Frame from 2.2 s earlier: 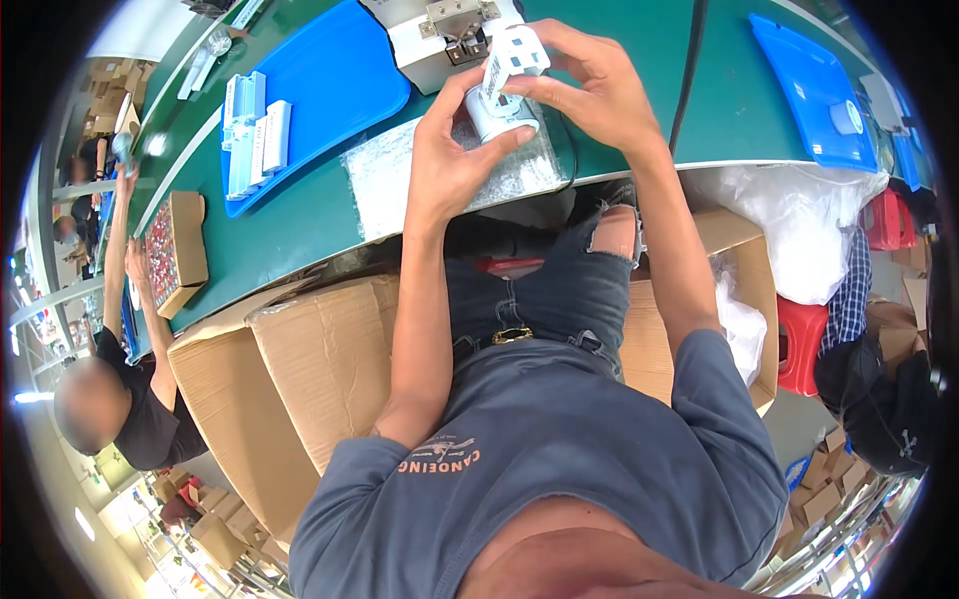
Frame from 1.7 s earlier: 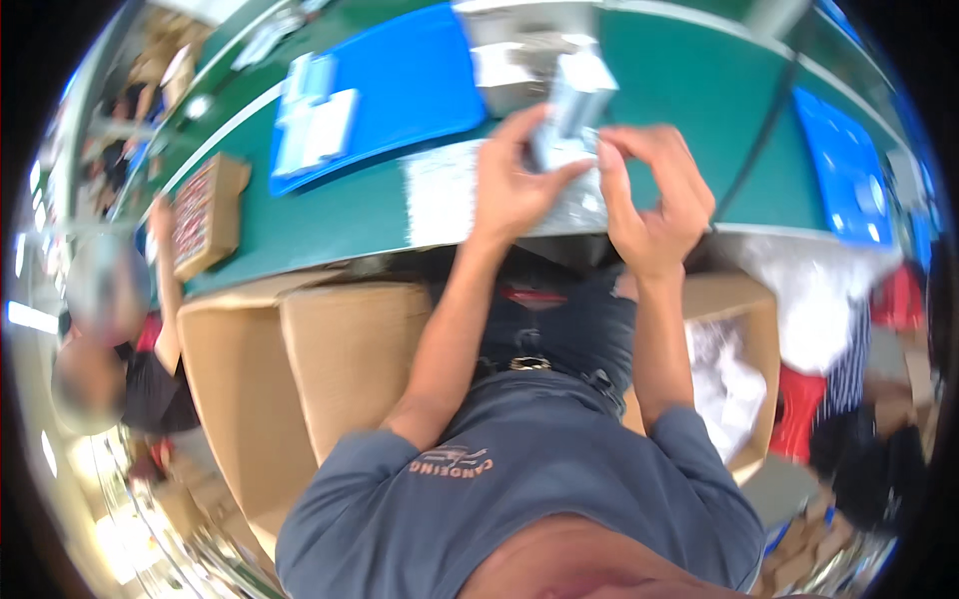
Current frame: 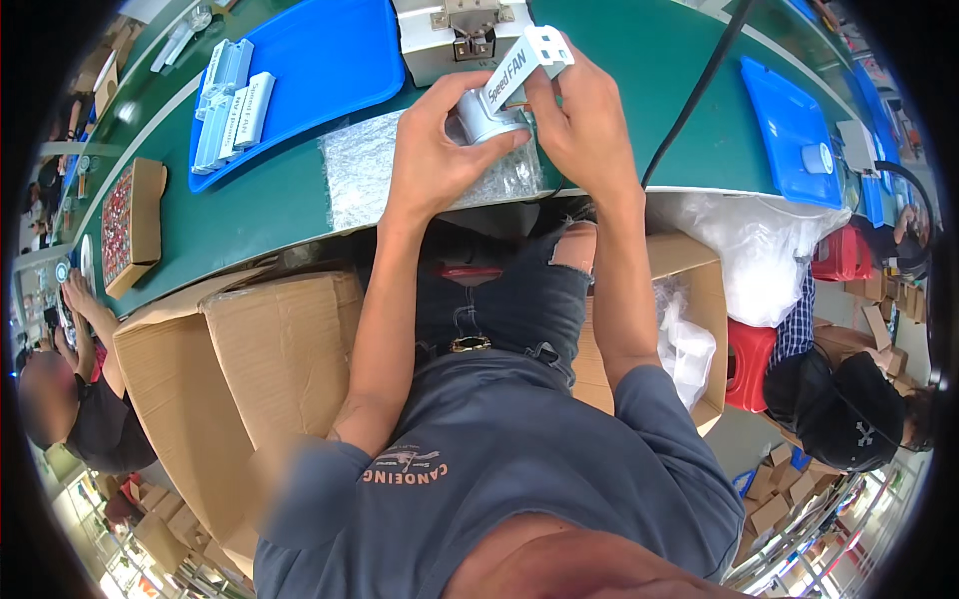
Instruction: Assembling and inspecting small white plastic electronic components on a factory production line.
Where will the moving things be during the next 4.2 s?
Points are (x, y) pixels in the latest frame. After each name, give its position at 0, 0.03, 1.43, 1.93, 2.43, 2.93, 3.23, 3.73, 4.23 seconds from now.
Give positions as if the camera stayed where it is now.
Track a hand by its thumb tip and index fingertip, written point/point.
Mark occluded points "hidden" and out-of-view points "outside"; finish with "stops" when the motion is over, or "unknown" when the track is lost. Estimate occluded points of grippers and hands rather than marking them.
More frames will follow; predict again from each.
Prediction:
round pale blue fan head: (490, 120) (492, 117) outside outside outside outside outside outside hidden
pale blue Speed FAN handle: (524, 66) (526, 63) outside outside outside outside outside hidden hidden
round pale blue fan head: (817, 159) (817, 159) (817, 159) (817, 159) (817, 159) (817, 159) (817, 159) (817, 159) (808, 126)
left hand: (526, 139)/(501, 79) (527, 139)/(501, 77) outside outside outside outside outside outside outside
right hand: (533, 78)/(531, 63) (532, 77)/(530, 63) (528, 129)/(547, 148) (539, 133)/(557, 152) (543, 122)/(560, 143) (537, 137)/(545, 152) (724, 220)/(704, 224) (785, 97)/(809, 89) (804, 133)/(823, 119)

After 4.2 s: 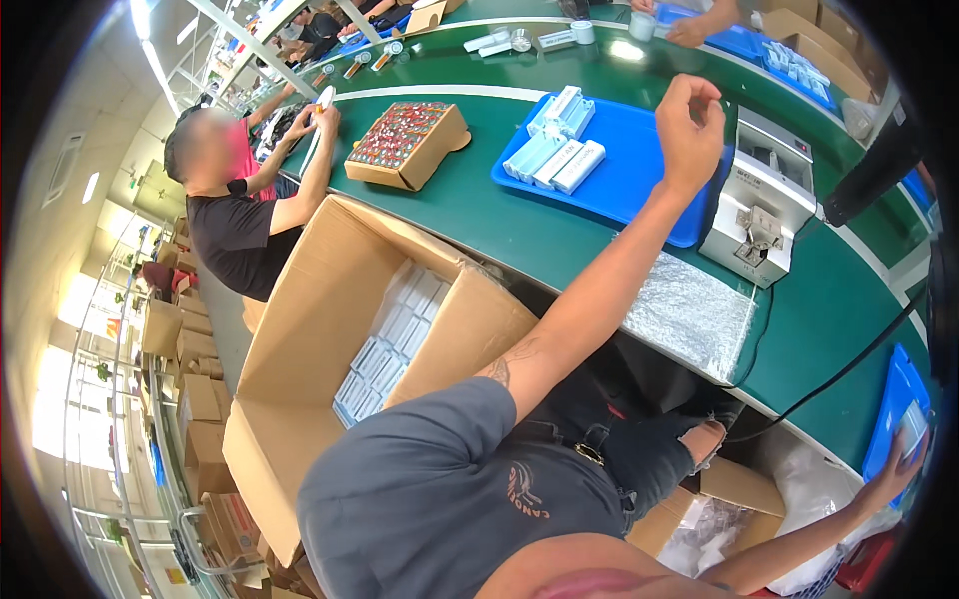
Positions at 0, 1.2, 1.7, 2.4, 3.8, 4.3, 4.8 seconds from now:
round pale blue fan head: (911, 430) (736, 316) (739, 316) (751, 326) (762, 348) (752, 336) (750, 334)
pale blue Speed FAN handle: (578, 166) (578, 166) (623, 169) (711, 296) (780, 300) (796, 317) (787, 325)
left hand: (716, 104)/(716, 101) (659, 191)/(643, 157) (616, 182)/(597, 163) (680, 281)/(674, 273) (751, 302)/(768, 240) (742, 352)/(758, 291) (739, 350)/(759, 294)

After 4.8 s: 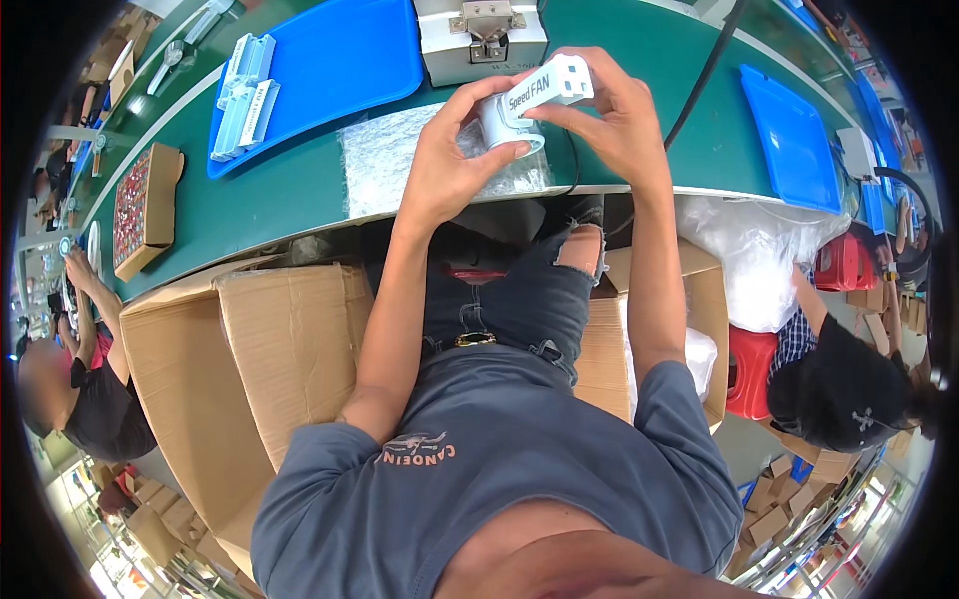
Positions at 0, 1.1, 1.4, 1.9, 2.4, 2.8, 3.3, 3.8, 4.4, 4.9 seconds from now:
round pale blue fan head: (509, 129) (509, 109) (438, 142) (613, 256) outside outside outside outside hidden hidden
pale blue Speed FAN handle: (545, 88) (497, 46) (569, 117) (684, 206) outside outside outside outside hidden hidden
pale blue Speed FAN handle: (259, 114) (259, 114) (259, 114) (259, 114) (279, 102) (265, 107) (263, 18) outside outside outside
left hand: (528, 151)/(512, 84) (528, 121)/(495, 83) (483, 139)/(524, 136) (344, 80)/(333, 78) (280, 123)/(262, 104) (256, 132)/(250, 113) (258, 26)/(276, 11) outside/(329, 1) outside outside
right hand: (535, 111)/(541, 61) (567, 101)/(574, 93) (580, 155)/(590, 86) (708, 178)/(701, 203) outside outside outside outside (570, 5)/outside (570, 5)/outside

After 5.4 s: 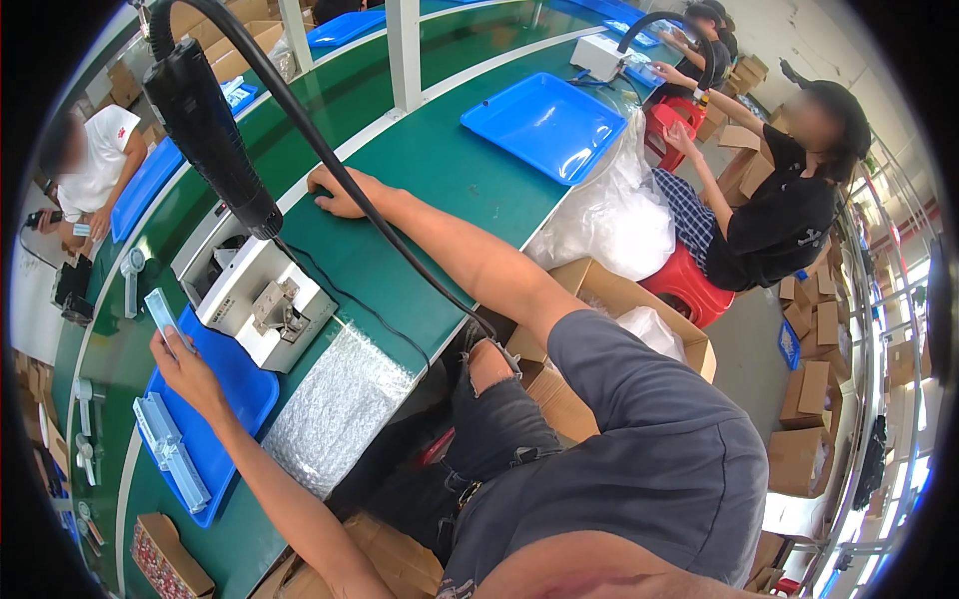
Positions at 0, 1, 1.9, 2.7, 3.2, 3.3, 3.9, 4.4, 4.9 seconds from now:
left hand: (168, 329)/(171, 324) (175, 323)/(180, 320) (179, 319)/(177, 319) (181, 313)/(180, 314) unknown
right hand: (319, 204)/(313, 190) (326, 196)/(320, 184) (333, 185)/(323, 174) stops

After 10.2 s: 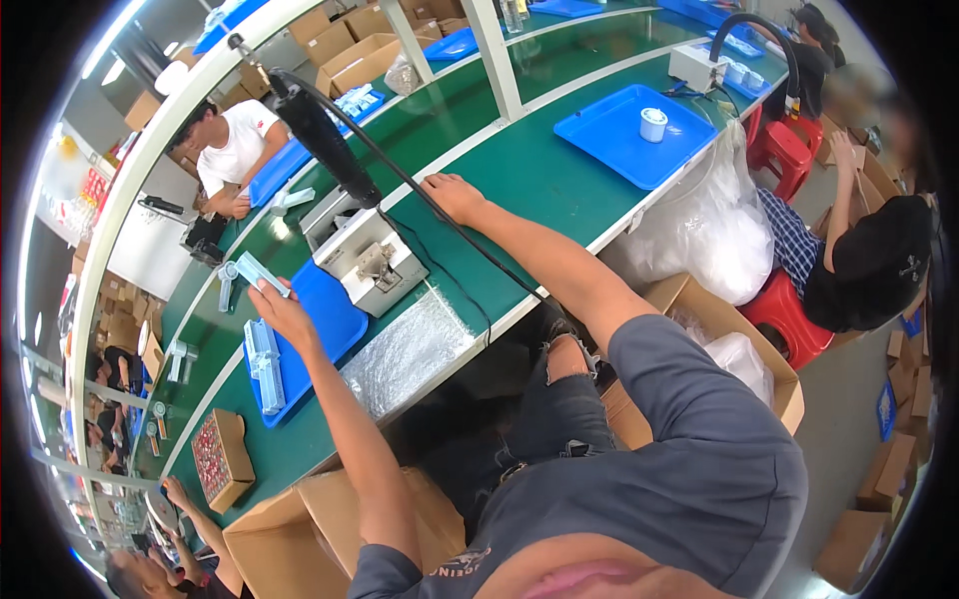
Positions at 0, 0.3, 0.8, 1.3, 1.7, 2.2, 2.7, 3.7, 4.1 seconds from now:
pale blue Speed FAN handle: (262, 277) (317, 353) (339, 332) (342, 338) (321, 371) (413, 362) (360, 389) (328, 346) (325, 339)
round pale blue fan head: (653, 124) (653, 124) (663, 104) (611, 99) (591, 164) (503, 393) (424, 383) (381, 356) (376, 355)
left hand: (258, 284)/(272, 277) (308, 359)/(317, 340) (348, 336)/(353, 329) (344, 347)/(353, 344) (329, 357)/(339, 353) (432, 367)/(434, 355) (423, 384)/(384, 359) (314, 343)/(341, 326) (322, 332)/(332, 318)
right hand: (431, 200)/(423, 187) (495, 147)/(494, 139) (662, 107)/(695, 98) (600, 106)/(621, 87) (593, 105)/(611, 88) (523, 411)/(501, 361) (462, 372)/(448, 290) (375, 335)/(374, 327) (377, 338)/(374, 333)

